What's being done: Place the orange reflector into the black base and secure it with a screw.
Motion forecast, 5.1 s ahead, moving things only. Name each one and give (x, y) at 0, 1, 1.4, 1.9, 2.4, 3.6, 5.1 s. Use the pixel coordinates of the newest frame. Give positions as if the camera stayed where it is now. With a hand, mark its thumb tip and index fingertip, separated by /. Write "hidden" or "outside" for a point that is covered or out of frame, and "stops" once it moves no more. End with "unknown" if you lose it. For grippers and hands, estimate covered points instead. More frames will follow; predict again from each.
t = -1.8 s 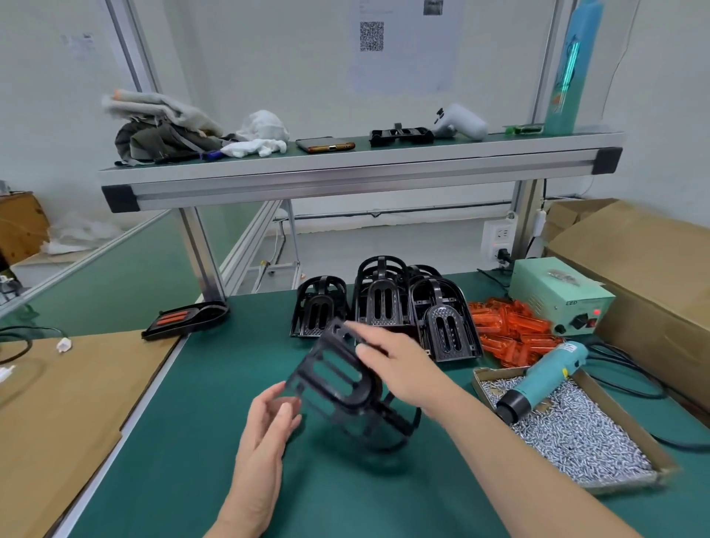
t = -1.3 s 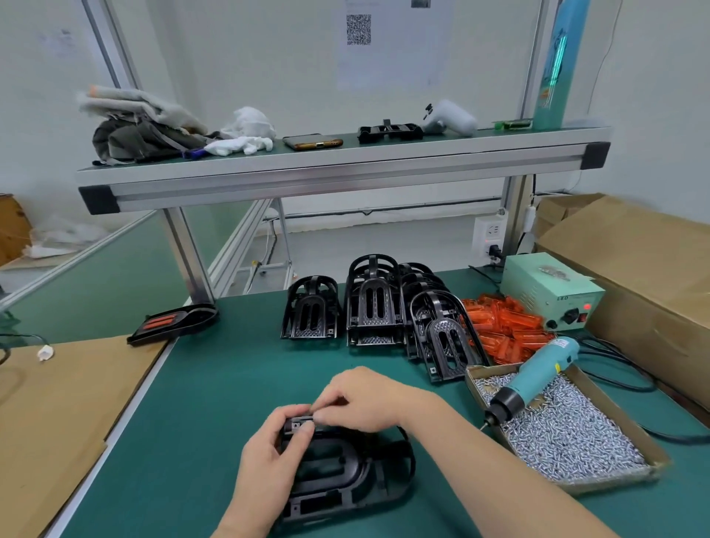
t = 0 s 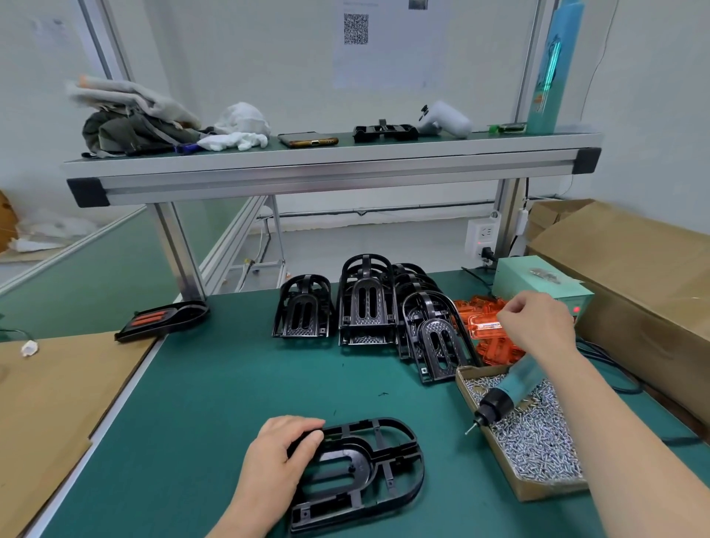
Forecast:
black plastic base: (353, 471) (348, 483) stops
orange reflector: (488, 326) (346, 405) (335, 420) (320, 443) (316, 415) (323, 453) (327, 473)
left hand: (319, 436)/(329, 428) (319, 433)/(315, 397) (321, 439)/(316, 398) (303, 432)/(301, 425) (314, 437)/(300, 406) (286, 429)/(305, 410) (321, 457)/(331, 430)
right hand: (508, 313)/(501, 313) (373, 399)/(369, 400) (363, 411)/(358, 412) (310, 430)/(320, 412) (336, 401)/(327, 393) (326, 462)/(323, 432) (337, 467)/(326, 447)

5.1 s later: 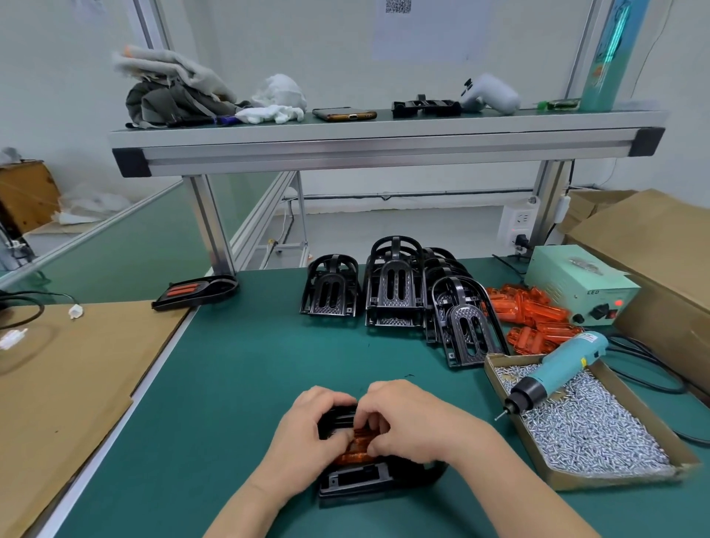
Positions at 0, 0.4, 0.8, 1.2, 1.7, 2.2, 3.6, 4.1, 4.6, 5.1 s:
black plastic base: (375, 460) (374, 462) (380, 449) stops
teal electric screwdriver: (558, 369) (558, 369) (558, 369) (558, 369) (558, 369) (558, 369) (561, 368) (557, 368) (545, 349) (486, 330)
small silver screw: hidden hidden hidden hidden hidden (498, 384) (350, 397) (352, 395) (359, 395) (370, 412)
left hand: (347, 431)/(358, 406) (369, 443)/(364, 400) (364, 438)/(360, 392) (357, 428)/(358, 398) (358, 426)/(359, 403) (346, 391)/(360, 382) (350, 395)/(350, 392) (354, 407)/(356, 392) (362, 395)/(364, 398) (372, 428)/(368, 420)
right hand: (364, 442)/(353, 422) (367, 429)/(356, 418) (525, 376)/(528, 389) (536, 432)/(537, 435) (541, 428)/(537, 430) (499, 392)/(501, 394) (535, 359)/(581, 348) (546, 344)/(551, 358) (537, 306)/(519, 314) (458, 291)/(476, 301)

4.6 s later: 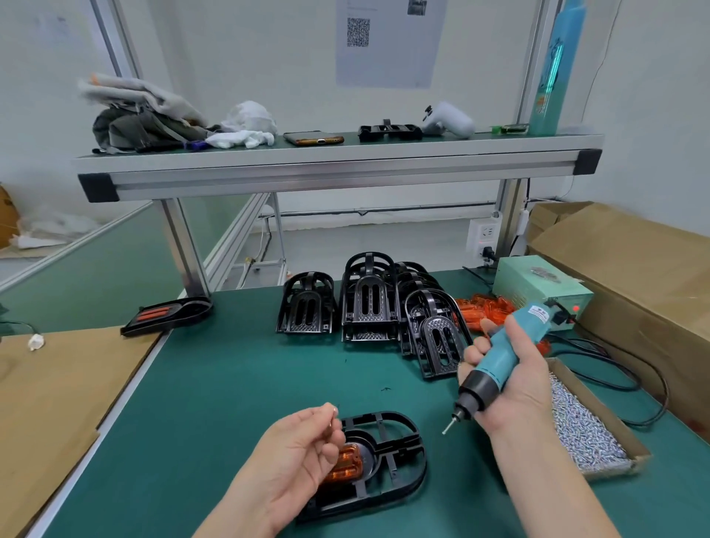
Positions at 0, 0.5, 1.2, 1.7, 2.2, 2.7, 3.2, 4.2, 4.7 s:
teal electric screwdriver: (505, 355) (449, 341) (445, 343) (443, 343) (440, 338) (442, 340) (439, 334) (447, 332) (408, 350)
small silver screw: (334, 412) (345, 428) (346, 421) (344, 420) (342, 415) (348, 413) (346, 417) (357, 426) (357, 452)
left hand: (336, 411)/(339, 414) (347, 444)/(342, 435) (347, 436)/(340, 426) (347, 434)/(337, 425) (350, 429)/(340, 422) (349, 423)/(345, 427) (350, 426)/(343, 386) (299, 419)/(300, 416) (347, 518)/(314, 399)
right hand: (498, 315)/(482, 323) (425, 304)/(442, 313) (417, 312)/(433, 321) (418, 312)/(431, 320) (410, 310)/(426, 313) (419, 310)/(431, 316) (413, 304)/(423, 310) (415, 310)/(429, 312) (376, 334)/(387, 338)

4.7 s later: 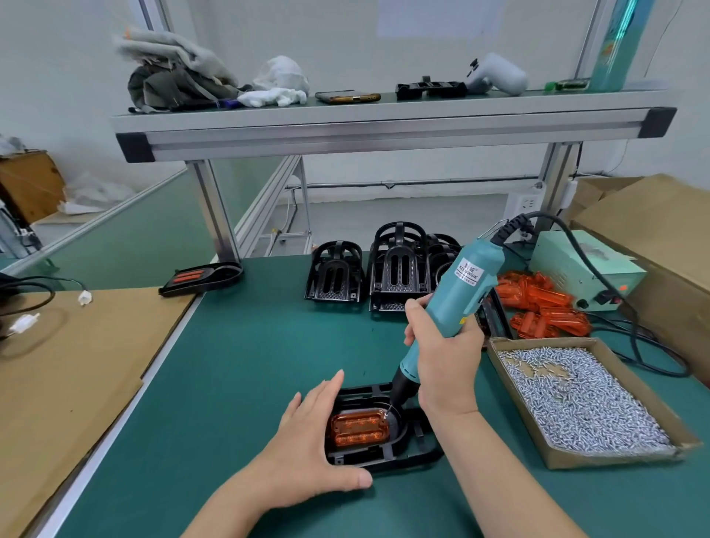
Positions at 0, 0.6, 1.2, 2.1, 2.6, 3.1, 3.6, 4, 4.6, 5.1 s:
black plastic base: (384, 429) (382, 428) (382, 428) (369, 398) stops
teal electric screwdriver: (447, 316) (440, 319) (438, 317) (511, 341) (513, 343) (513, 345) (514, 345) (508, 344) (458, 332) (458, 332)
small silver screw: hidden hidden hidden (342, 456) (342, 456) (344, 459) (347, 432) (350, 411) (358, 401) (359, 399)
left hand: (373, 475)/(342, 364) (372, 469)/(339, 365) (370, 471)/(344, 369) (346, 423)/(340, 362) (339, 456)/(349, 456) (345, 454)/(350, 454) (342, 433)/(342, 443) (344, 417)/(348, 421) (353, 415)/(354, 405) (357, 415)/(355, 405)
right hand: (409, 302)/(420, 306) (401, 311)/(410, 318) (393, 310)/(401, 315) (517, 301)/(499, 318) (520, 304)/(502, 320) (517, 304)/(501, 320) (516, 304)/(502, 320) (509, 301)/(497, 319) (448, 290)/(447, 304) (448, 289)/(446, 303)

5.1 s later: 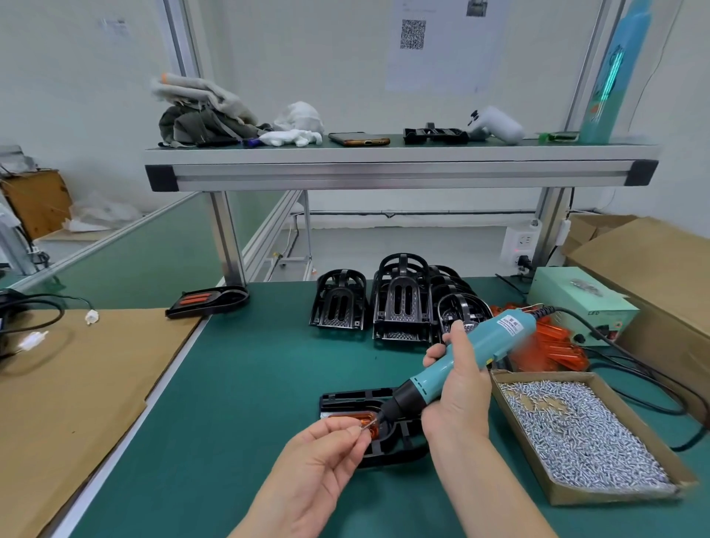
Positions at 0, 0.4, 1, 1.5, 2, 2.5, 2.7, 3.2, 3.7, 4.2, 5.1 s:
teal electric screwdriver: (461, 363) (459, 361) (452, 363) (448, 365) (450, 351) (412, 340) (409, 339) (396, 336) (377, 336) (372, 337) (428, 320)
left hand: (363, 443)/(361, 434) (363, 438)/(360, 434) (355, 431)/(368, 418) (361, 434)/(369, 391) (358, 478)/(324, 365) (369, 482)/(321, 365) (369, 479)/(319, 364) (369, 480)/(321, 365) stops
right hand: (452, 320)/(450, 334) (450, 320)/(446, 334) (436, 330)/(439, 341) (433, 332)/(435, 343) (435, 319)/(438, 331) (387, 313)/(395, 323) (383, 314)/(389, 324) (368, 318)/(374, 328) (345, 322)/(353, 333) (339, 333)/(345, 343) (394, 296)/(404, 303)

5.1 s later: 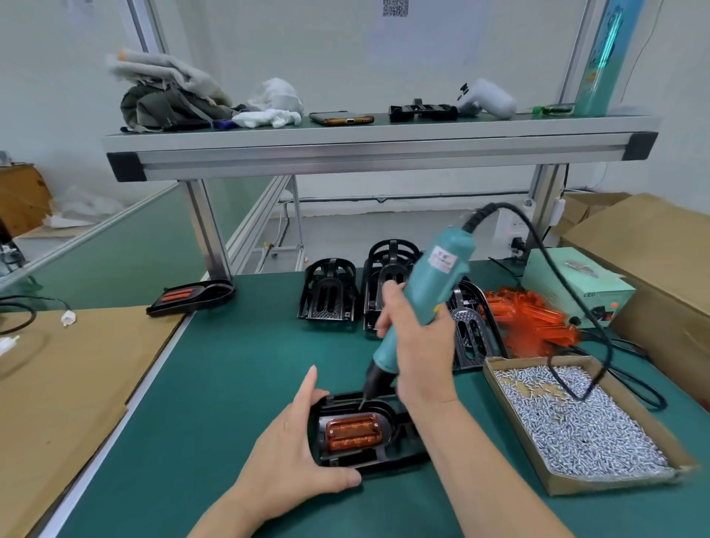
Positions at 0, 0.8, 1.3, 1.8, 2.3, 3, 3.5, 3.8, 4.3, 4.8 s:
black plastic base: (375, 433) (371, 421) (354, 409) (337, 386) (314, 356) (206, 296) (190, 296) stops
orange reflector: (353, 433) (349, 423) (332, 415) (315, 394) (289, 352) (189, 295) (172, 295) stops
teal electric screwdriver: (419, 311) (526, 346) (525, 359) stops
left hand: (360, 481)/(313, 362) (358, 468)/(306, 358) (339, 443)/(299, 359) (310, 415)/(289, 363) (282, 392)/(258, 365) (205, 317)/(206, 315) (177, 309)/(177, 309) (173, 307)/(177, 321) (307, 303)/(294, 302) (316, 297)/(307, 301)
right hand: (381, 286)/(393, 294) (521, 323)/(525, 334) (515, 360)/(547, 355) (386, 385)/(374, 343) (345, 380)/(357, 372) (340, 374)/(342, 349) (340, 377)/(339, 354) (341, 377)/(339, 355) (341, 376)/(338, 358) (342, 373)/(339, 361)

